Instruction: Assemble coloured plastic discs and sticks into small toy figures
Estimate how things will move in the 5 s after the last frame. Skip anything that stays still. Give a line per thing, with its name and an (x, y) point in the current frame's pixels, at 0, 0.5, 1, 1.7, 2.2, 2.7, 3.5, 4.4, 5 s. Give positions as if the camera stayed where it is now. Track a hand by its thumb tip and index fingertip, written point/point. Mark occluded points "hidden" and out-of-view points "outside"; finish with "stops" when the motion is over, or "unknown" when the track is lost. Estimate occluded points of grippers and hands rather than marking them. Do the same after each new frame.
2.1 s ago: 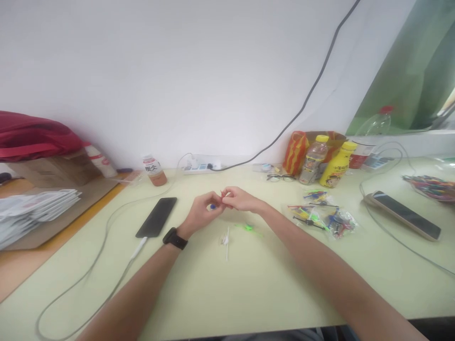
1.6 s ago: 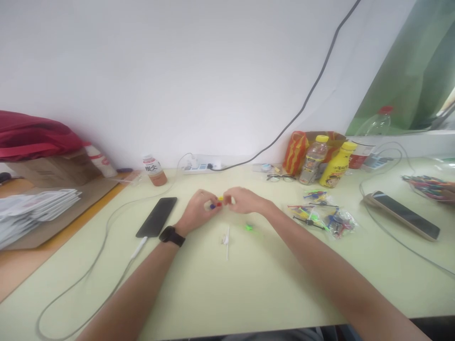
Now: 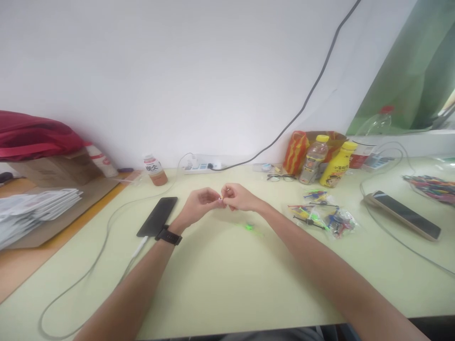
white plastic disc: (220, 201) (217, 209) (215, 217) (212, 211) (210, 207) (211, 209) (212, 212) hidden hidden
green plastic disc: (250, 227) (250, 227) (250, 227) (226, 193) (225, 199) (224, 205) (223, 214) (220, 208) hidden
white plastic stick: (224, 199) (224, 197) (236, 200) hidden hidden hidden hidden hidden hidden
red plastic stick: (229, 200) (229, 200) (229, 200) hidden hidden hidden (226, 203) (234, 202) (223, 209)
blue plastic stick: hidden hidden hidden hidden hidden hidden hidden (238, 203) (225, 209)
left hand: (223, 203)/(220, 201) (226, 206)/(222, 203) (216, 220)/(217, 216) (227, 201)/(226, 194) (227, 203)/(227, 201) (227, 209)/(224, 211) (216, 217)/(218, 201) (225, 211)/(228, 197) (224, 206)/(226, 192)
right hand: (223, 203)/(224, 198) (224, 204)/(224, 201) (238, 218)/(243, 209) (226, 200)/(224, 193) (228, 203)/(227, 197) (225, 208)/(226, 206) (230, 202)/(226, 199) (234, 198)/(239, 196) (226, 203)/(224, 205)

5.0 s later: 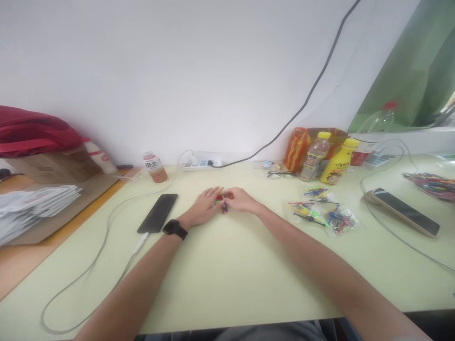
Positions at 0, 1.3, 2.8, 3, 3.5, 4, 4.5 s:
clear plastic parts bag: (308, 213) (267, 194) (267, 167) hidden hidden hidden hidden
left hand: (224, 203)/(226, 189) (237, 210)/(242, 196) (248, 200)/(248, 202) (245, 194)/(243, 195) (238, 181)/(236, 182) (237, 181)/(234, 180) (241, 179)/(240, 176)
right hand: (226, 200)/(224, 202) (275, 184)/(263, 179) (275, 169)/(271, 166) (250, 188)/(246, 188) (254, 204)/(253, 203) (243, 193)/(244, 189) (236, 180)/(239, 180)

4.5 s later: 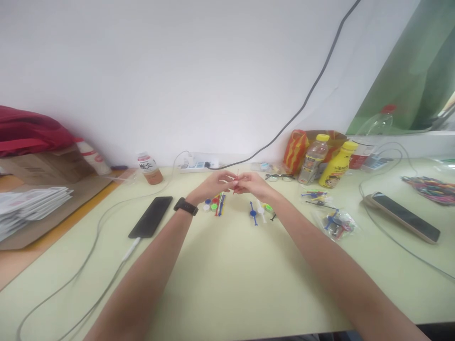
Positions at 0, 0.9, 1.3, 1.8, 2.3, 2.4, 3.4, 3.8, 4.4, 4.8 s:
red plastic disc: (234, 185) (231, 193) (229, 197) stops
blue plastic disc: (253, 213) (253, 213) (251, 214) (247, 211) (240, 184) (240, 185) (235, 197) stops
white plastic disc: (261, 210) (261, 210) (261, 210) (261, 210) (261, 210) (261, 210) (257, 210) (247, 193) (238, 185) (233, 207)
red plastic stick: (235, 187) (244, 200) stops
blue plastic stick: (254, 214) (254, 214) (249, 217) (244, 213) (241, 186) (240, 186) (253, 200) stops
left hand: (238, 182)/(237, 179) (233, 202)/(233, 200) (232, 199)/(233, 195) (231, 182)/(232, 183) (244, 188)/(244, 183) (242, 189)/(243, 186) (232, 202)/(233, 196) (238, 192)/(238, 189) (240, 194)/(236, 193) (236, 214)/(236, 211)
right hand: (233, 183)/(236, 183) (247, 198)/(242, 194) (259, 215)/(253, 214) (252, 215)/(250, 212) (241, 186)/(242, 187) (241, 186)/(242, 187) (265, 214)/(260, 211) (249, 197)/(249, 196) (242, 183)/(238, 187) (261, 199)/(255, 198)

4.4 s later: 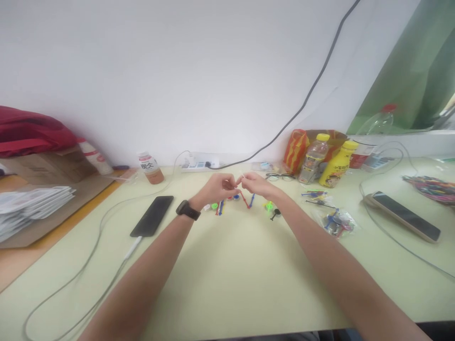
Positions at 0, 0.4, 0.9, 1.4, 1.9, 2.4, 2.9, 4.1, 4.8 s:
white plastic disc: (238, 185) (233, 206) (232, 205) (231, 203) stops
green plastic disc: (269, 206) (269, 206) (258, 199) (247, 193) (238, 182) (235, 202) stops
yellow plastic disc: hidden hidden hidden (273, 201) hidden hidden hidden hidden (257, 179)
left hand: (241, 194)/(237, 193) (236, 214)/(237, 210) (234, 205)/(235, 199) (234, 202)/(236, 192) (240, 190)/(241, 190) (240, 210)/(241, 210) (240, 209)/(243, 208) (238, 205)/(240, 197) (239, 185)/(239, 180)
right hand: (242, 183)/(239, 186) (262, 199)/(256, 198) (268, 204)/(264, 203) (251, 195)/(248, 192) (241, 186)/(239, 188) (250, 194)/(251, 192) (252, 198)/(249, 196) (250, 196)/(249, 193) (258, 183)/(256, 181)

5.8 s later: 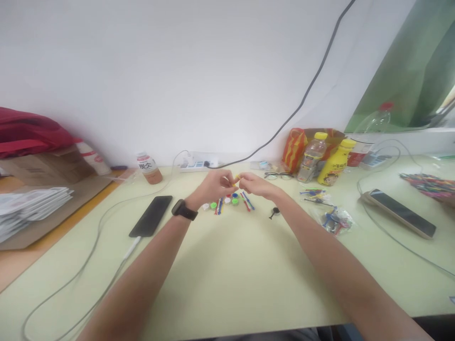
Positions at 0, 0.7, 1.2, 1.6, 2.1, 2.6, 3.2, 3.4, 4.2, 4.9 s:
yellow plastic disc: (236, 180) (227, 203) (226, 206) (226, 206) (226, 206) (226, 206) (226, 206) (226, 206) (226, 206) hidden
black plastic disc: (275, 210) (276, 210) (244, 180) (239, 178) (238, 215) (237, 211) (236, 206) (236, 205) (235, 205) hidden
left hand: (239, 191)/(235, 189) (228, 209)/(230, 204) (248, 190)/(250, 185) (246, 188)/(244, 187) (242, 221)/(240, 217) (237, 206)/(239, 199) (236, 208)/(237, 199) (236, 210)/(238, 199) (218, 201)/(221, 192) (219, 204)/(223, 192)
right hand: (241, 186)/(238, 187) (279, 217)/(274, 209) (242, 188)/(243, 185) (242, 183)/(238, 180) (251, 195)/(256, 195) (242, 202)/(242, 197) (238, 204)/(239, 197) (239, 203)/(238, 197) (236, 196)/(237, 196) (223, 203)/(226, 193)

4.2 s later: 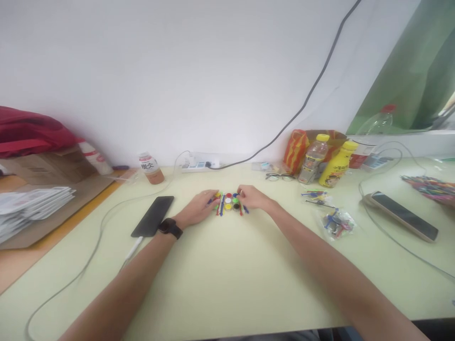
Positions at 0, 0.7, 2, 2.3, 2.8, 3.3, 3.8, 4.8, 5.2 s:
clear plastic parts bag: (315, 197) (315, 197) (313, 195) (304, 193) (280, 188) (275, 183) (284, 165) hidden hidden
blue disc on a stick: hidden hidden hidden hidden (281, 197) (279, 223) stops
green disc on a stick: hidden hidden hidden hidden (276, 183) (268, 190) (262, 196) (251, 187) (246, 183)
left hand: (220, 201)/(223, 193) (221, 205)/(224, 193) (251, 217)/(248, 215) (247, 214)/(241, 214) (250, 212)/(246, 212) (254, 196)/(254, 190) (259, 195)/(262, 194) (241, 180)/(237, 181) (250, 188)/(247, 184)
right hand: (238, 197)/(238, 197) (225, 204)/(228, 194) (324, 196)/(329, 198) unknown

